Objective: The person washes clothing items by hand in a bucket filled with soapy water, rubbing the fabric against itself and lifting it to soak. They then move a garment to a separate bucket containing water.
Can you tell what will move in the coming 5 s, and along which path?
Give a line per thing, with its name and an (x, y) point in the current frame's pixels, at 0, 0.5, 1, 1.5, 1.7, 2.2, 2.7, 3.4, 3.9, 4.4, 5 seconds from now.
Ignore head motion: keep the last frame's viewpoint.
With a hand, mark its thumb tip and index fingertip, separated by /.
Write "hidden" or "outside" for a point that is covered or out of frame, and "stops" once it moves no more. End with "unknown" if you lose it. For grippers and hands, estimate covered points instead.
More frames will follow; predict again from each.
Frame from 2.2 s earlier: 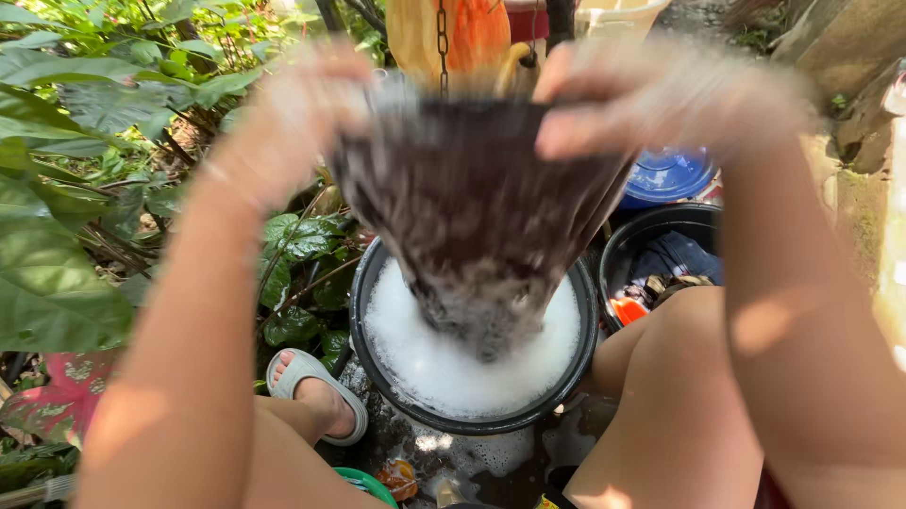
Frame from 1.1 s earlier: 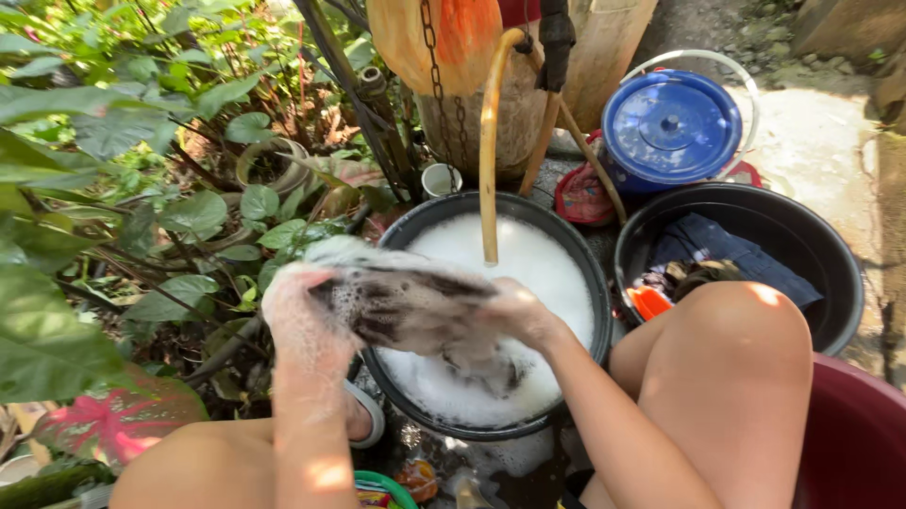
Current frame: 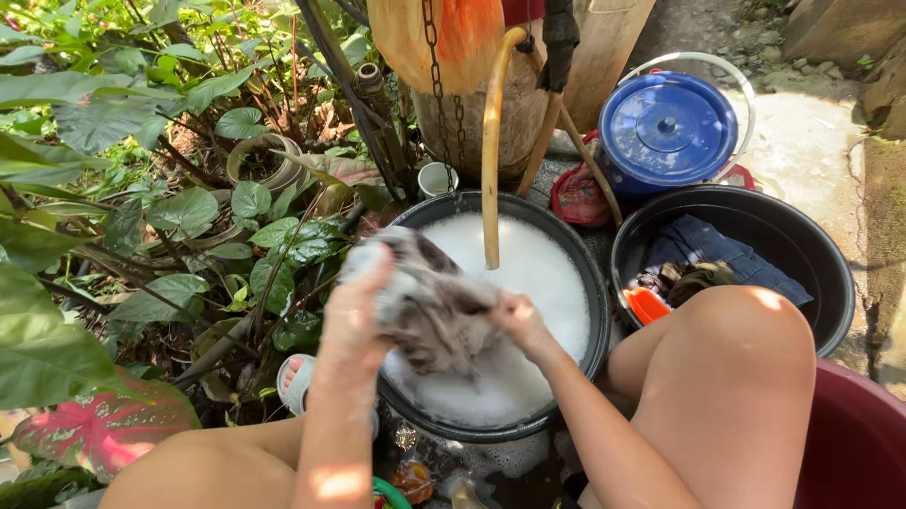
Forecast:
dark brown garment: (429, 308) (474, 330) (461, 321) (457, 333) (461, 324) (428, 337) (446, 349) (433, 320) (457, 320) (461, 333) (462, 335)
left hand: (389, 267)/(404, 265) (457, 312)/(471, 315) (416, 299)/(427, 299) (409, 294)/(437, 294) (474, 303)/(490, 327) (414, 310)/(429, 310) (419, 297)/(433, 296) (401, 299)/(415, 295) (429, 300)/(446, 304) (422, 290)/(435, 287) (399, 297)/(425, 298)
right hand: (485, 313)/(471, 291) (471, 294)/(447, 306) (548, 255)/(549, 257) (462, 321)/(458, 319) (437, 313)/(440, 320) (461, 328)/(463, 269) (442, 335)/(444, 312) (481, 332)/(485, 301) (441, 330)/(432, 332) (480, 286)/(487, 297) (494, 316)/(474, 300)

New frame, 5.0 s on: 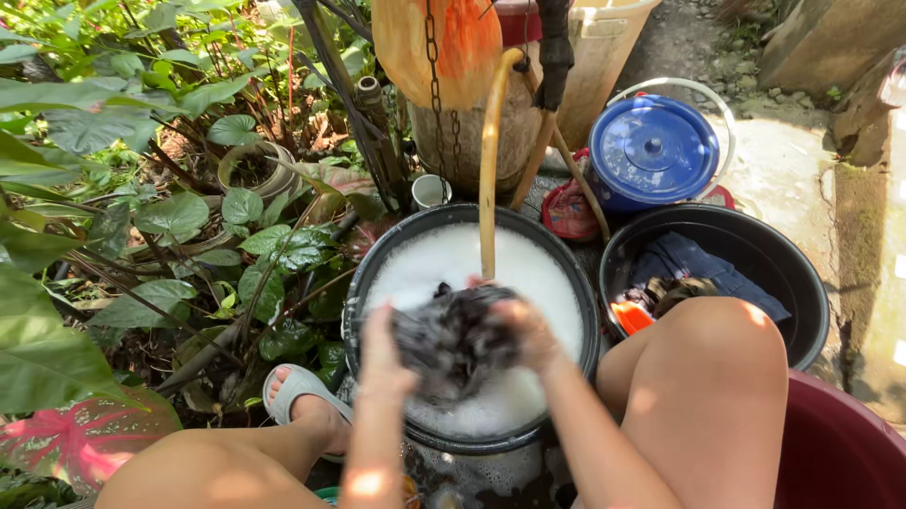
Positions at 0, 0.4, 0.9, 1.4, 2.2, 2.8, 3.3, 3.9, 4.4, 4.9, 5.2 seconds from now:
dark brown garment: (453, 339) (438, 332) (451, 324) (448, 333) (447, 345) (450, 338) (487, 345) (466, 341) (464, 364) (475, 286) (484, 191)
left hand: (390, 301)/(416, 302) (456, 320)/(468, 330) (409, 293)/(397, 294) (460, 382)/(460, 385) (464, 310)/(471, 317) (373, 296)/(386, 289) (449, 322)/(461, 322) (394, 318)/(418, 313) (407, 316)/(436, 337) (431, 295)/(414, 274) (364, 221)/(356, 193)
right hand: (485, 320)/(466, 304) (463, 307)/(462, 335) (514, 288)/(518, 291) (515, 403)/(515, 396) (463, 317)/(460, 338) (488, 325)/(464, 316) (458, 339)/(466, 330) (472, 323)/(458, 320) (450, 341)/(451, 333) (562, 201)/(535, 191) (652, 94)/(623, 80)

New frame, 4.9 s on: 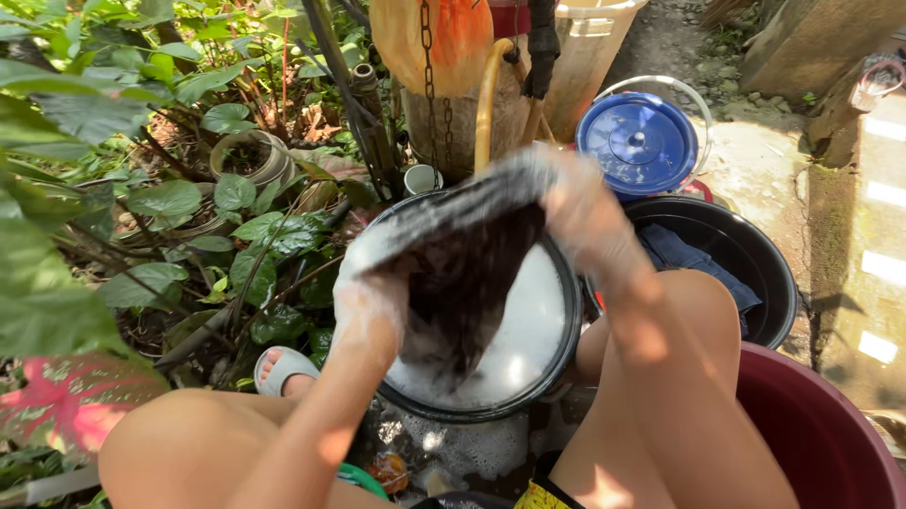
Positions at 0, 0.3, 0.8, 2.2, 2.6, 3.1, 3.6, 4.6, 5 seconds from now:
dark brown garment: (456, 269) (464, 178) (458, 290) (431, 342) (431, 338) (421, 348) (412, 319) (433, 341) (440, 312)
left hand: (416, 279)/(400, 260) (352, 206)/(346, 180) (401, 265)/(396, 261) (408, 322)/(418, 324) (415, 304)/(425, 305) (407, 300)/(428, 296) (377, 286)/(398, 283) (424, 301)/(440, 305) (428, 303)/(432, 305)
right hand: (534, 188)/(510, 179) (612, 92)/(588, 79) (528, 285)/(521, 257) (433, 307)/(440, 329) (438, 332)/(435, 288) (408, 328)/(413, 312) (449, 290)/(460, 267) (442, 296)/(445, 308) (463, 337)/(473, 304)

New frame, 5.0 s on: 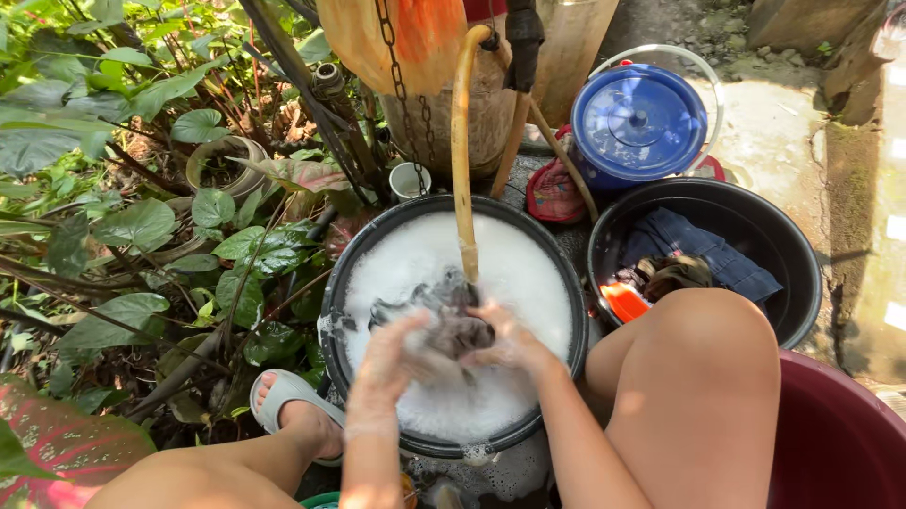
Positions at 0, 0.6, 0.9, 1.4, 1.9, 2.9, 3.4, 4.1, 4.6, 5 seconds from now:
dark brown garment: (442, 322) (430, 329) (436, 336) (426, 329) (442, 352) (430, 345) (442, 356) (432, 347) (457, 344) (465, 352)
left hand: (425, 317)/(432, 317) (439, 325)/(450, 326) (374, 306)/(401, 299) (382, 303)/(399, 301) (426, 326)/(443, 325) (379, 314)/(406, 312) (433, 310)/(443, 305) (396, 320)/(408, 313) (433, 317)/(446, 319) (408, 337)/(417, 323)
right hand: (468, 346)/(478, 308) (425, 337)/(427, 324) (455, 301)/(464, 283) (467, 357)/(459, 319) (433, 332)/(429, 339) (480, 331)/(476, 332) (450, 326)/(451, 322) (438, 355)/(437, 346) (426, 343)/(445, 337) (468, 342)/(456, 344)

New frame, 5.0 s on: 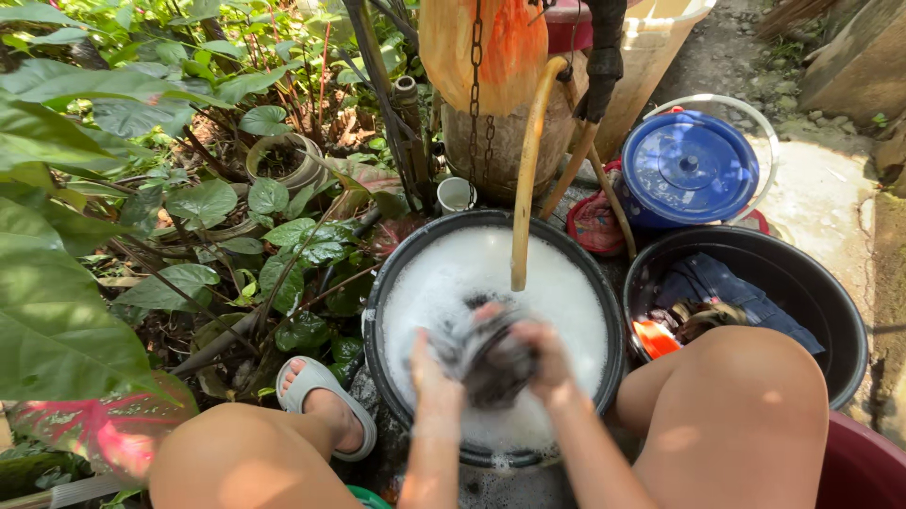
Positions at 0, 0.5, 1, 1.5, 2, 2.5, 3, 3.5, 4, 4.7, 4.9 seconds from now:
dark brown garment: (488, 358) (477, 349) (495, 336) (496, 315) (557, 175) (463, 323) (460, 324) (466, 366) (450, 359) (481, 356) (459, 370)
left hand: (432, 336)/(442, 325) (442, 327)/(463, 337) (428, 300)/(453, 308) (423, 233)/(466, 266) outside (435, 309)/(410, 313) (422, 305)/(437, 313) (456, 327)/(466, 328) (444, 326)/(450, 327) (458, 342)/(466, 335) (450, 324)/(460, 319)
right hand: (496, 346)/(483, 347) (485, 348)/(486, 347) (513, 321)/(487, 302) (506, 259)/(523, 260) (729, 132)/(749, 97) (491, 376)/(486, 370) (477, 337)/(462, 351) (456, 338)/(451, 349) (451, 359)/(449, 310) (465, 335)/(466, 349) (475, 337)/(477, 339)

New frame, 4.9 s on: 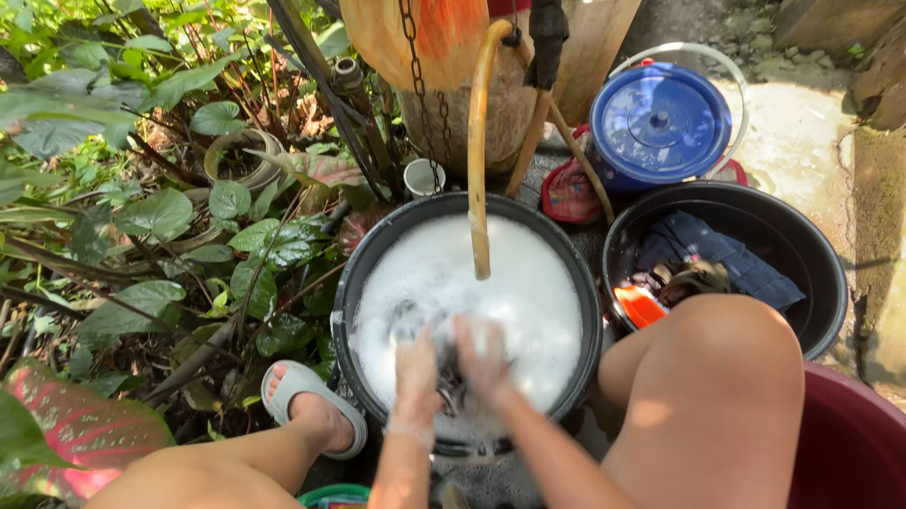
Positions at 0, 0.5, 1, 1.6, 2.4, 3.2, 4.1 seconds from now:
dark brown garment: (447, 365) (435, 351) (456, 360) (425, 345) (437, 333) (433, 360) (438, 342)
left hand: (432, 319)/(443, 313) (385, 299)/(402, 295) (441, 301)/(459, 317) (392, 308)/(404, 302) (432, 316)/(458, 325) (419, 336)/(432, 337) (395, 304)/(417, 307)
right hand: (461, 329)/(464, 330) (469, 312)/(451, 302) (442, 306)/(445, 324) (461, 339)/(456, 330) (442, 331)/(441, 342) (503, 289)/(493, 289) (446, 331)/(428, 332)

